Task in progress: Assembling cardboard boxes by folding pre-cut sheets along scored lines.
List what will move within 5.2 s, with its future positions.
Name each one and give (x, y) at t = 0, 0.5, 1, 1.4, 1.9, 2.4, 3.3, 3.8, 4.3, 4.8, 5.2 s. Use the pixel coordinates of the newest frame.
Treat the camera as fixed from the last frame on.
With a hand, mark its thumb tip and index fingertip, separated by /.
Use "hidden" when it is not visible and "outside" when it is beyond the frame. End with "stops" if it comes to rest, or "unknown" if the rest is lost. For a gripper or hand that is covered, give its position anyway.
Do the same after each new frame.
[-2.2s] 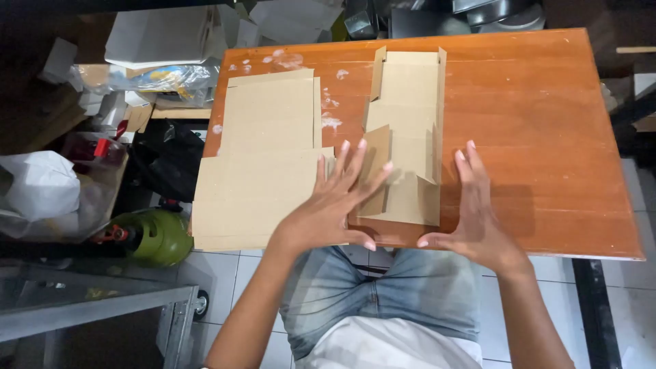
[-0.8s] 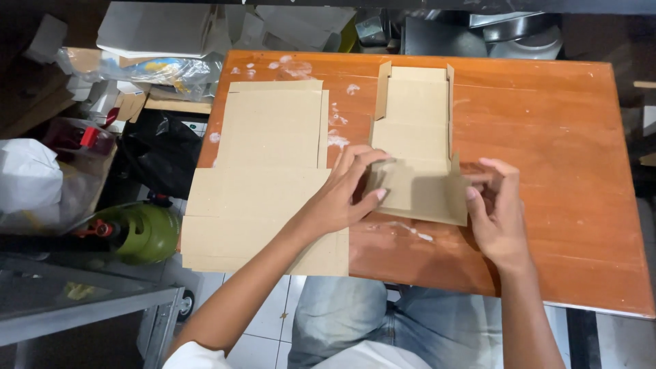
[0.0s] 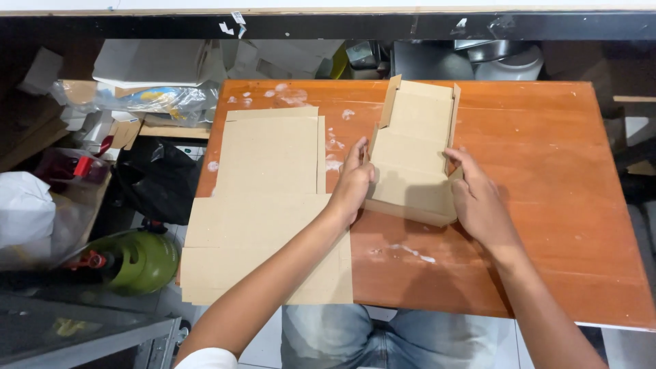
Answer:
brown cardboard box with hinged lid: (414, 156) (416, 159) (427, 150) (422, 158) (423, 161) (432, 168) (428, 177) (427, 177) (429, 176) (426, 167) (430, 162)
left hand: (374, 179)/(368, 139) (376, 186)/(358, 147) (388, 194)/(381, 148) (377, 167)/(373, 144) (376, 162)/(380, 143) (408, 182)/(391, 135) (392, 174)/(387, 139) (376, 168)/(385, 147) (379, 168)/(385, 143) (389, 192)/(376, 140) (396, 212)/(382, 143)
right hand: (463, 187)/(443, 148) (469, 181)/(465, 147) (463, 181)/(472, 145) (462, 173)/(464, 152) (444, 171)/(451, 145) (469, 172)/(465, 164) (470, 163)/(466, 139) (478, 162)/(487, 141) (488, 172)/(506, 155) (476, 193)/(478, 152) (476, 170)/(483, 148)

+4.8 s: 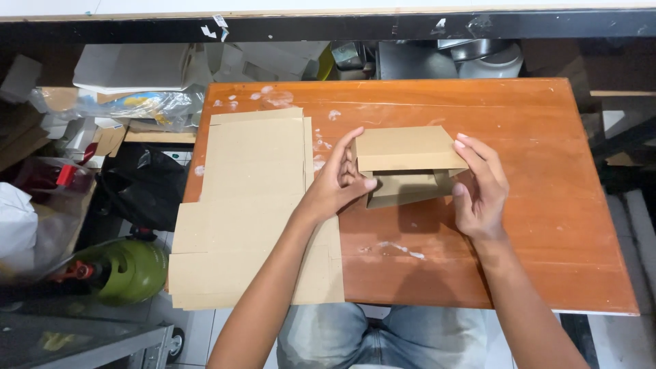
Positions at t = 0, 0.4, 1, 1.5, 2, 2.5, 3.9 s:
brown cardboard box with hinged lid: (408, 162) (412, 157) (410, 156) (407, 155) (406, 154) (404, 154) (397, 152)
left hand: (373, 188)/(360, 137) (381, 208)/(365, 139) (364, 185)/(375, 149) (355, 180)/(370, 152) (376, 198)/(371, 155) (349, 173)/(368, 148) (343, 172)/(359, 153)
right hand: (456, 185)/(457, 145) (456, 163)/(462, 142) (460, 164)/(459, 155) (455, 167)/(456, 158) (457, 168)/(454, 160) (450, 167)/(453, 159) (442, 179)/(445, 162)

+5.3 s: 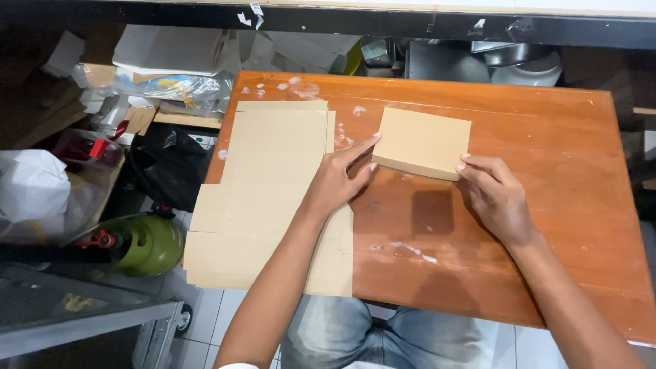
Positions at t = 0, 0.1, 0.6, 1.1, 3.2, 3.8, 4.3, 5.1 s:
pre-cut cardboard sheet: (271, 197) (271, 197) (271, 197) (271, 197) (283, 202) (299, 212) (305, 226) (413, 211)
stack of flat cardboard sheets: (275, 204) (275, 204) (275, 204) (275, 204) (291, 214) (307, 208) (314, 209) (300, 205)
left hand: (373, 167)/(381, 136) (380, 170)/(380, 139) (381, 167)/(379, 142) (395, 192)/(382, 96) (248, 264)/(237, 242) (261, 295)/(254, 247) (260, 294)/(280, 282) (362, 277)/(378, 270)
right hand: (464, 173)/(460, 171) (466, 173)/(460, 172) (451, 168)/(465, 158) (455, 190)/(491, 97) outside (324, 296)/(314, 261) (341, 297)/(334, 286) (462, 270)/(450, 261)

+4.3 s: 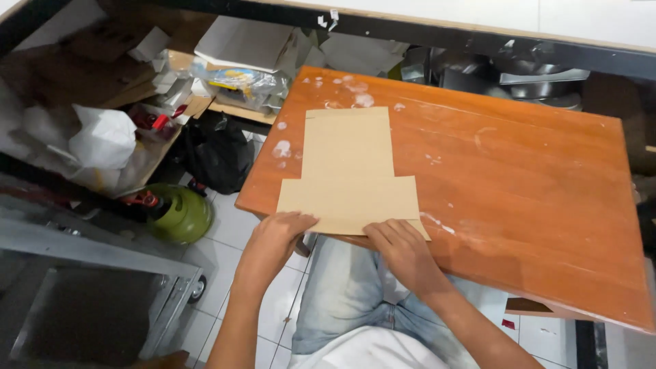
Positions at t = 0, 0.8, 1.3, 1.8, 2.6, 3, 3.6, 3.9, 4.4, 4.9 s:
pre-cut cardboard sheet: (348, 179) (442, 173) (453, 180) (469, 175) (473, 164) (474, 171) (487, 162) stops
stack of flat cardboard sheets: (348, 184) (336, 181) (336, 181) (336, 181) (336, 181) (337, 164) (393, 118) stops
left hand: (302, 231)/(319, 224) (397, 209)/(412, 203) (412, 235)/(422, 224) (430, 215)/(415, 210) (407, 198)/(406, 167) (383, 204)/(388, 172) (453, 190)/(463, 165) (459, 190)/(459, 180) (447, 230)/(459, 201) (448, 236)/(455, 205)
right hand: (371, 238)/(366, 232) (479, 220)/(469, 210) (478, 249)/(465, 227) (514, 256)/(473, 227) (483, 210)/(486, 227) (481, 207)/(492, 227) (496, 202)/(486, 208) (491, 201)/(482, 185) (487, 205)/(472, 193) (455, 225)/(456, 204)

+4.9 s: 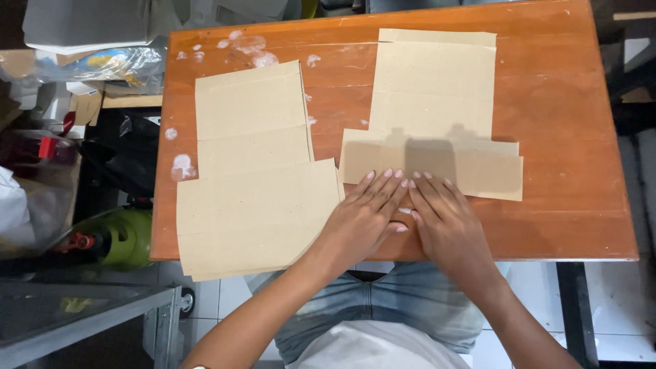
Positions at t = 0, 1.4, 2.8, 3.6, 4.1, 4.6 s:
pre-cut cardboard sheet: (433, 119) (418, 145) (413, 144) (410, 142) (411, 146) (413, 147)
left hand: (407, 227)/(407, 184) (381, 235)/(381, 202) (447, 250)/(434, 209) (365, 237)/(374, 212) stops
right hand: (412, 211)/(408, 185) (378, 250)/(377, 220) (456, 239)/(450, 211) (424, 224)/(445, 220) (388, 209)/(418, 210) (458, 223)/(504, 218)

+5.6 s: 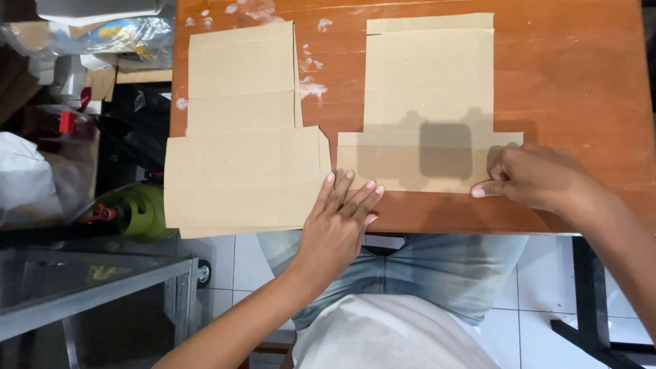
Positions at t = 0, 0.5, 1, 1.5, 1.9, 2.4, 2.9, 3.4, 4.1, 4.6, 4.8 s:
pre-cut cardboard sheet: (429, 111) (425, 118) (427, 131) (406, 97) (402, 85) (411, 99) (398, 96) (414, 110) stops
left hand: (374, 214)/(380, 187) (390, 161)/(386, 139) (346, 132)/(378, 142) (329, 140)/(369, 161) (375, 151)/(385, 142) (355, 141)/(343, 118) (341, 141)/(344, 89) (365, 156)/(380, 127) (375, 161)/(376, 122) (376, 178)/(378, 130) (359, 166)/(377, 125)
right hand: (474, 193)/(522, 185) (448, 205)/(445, 135) (466, 207)/(501, 212) (498, 66)/(521, 66) (490, 58)/(525, 56) (407, 67)/(429, 21) (403, 138)/(384, 107) (404, 156)/(395, 123) (372, 172)/(402, 161) (401, 167)/(432, 172) (427, 169)/(473, 166)

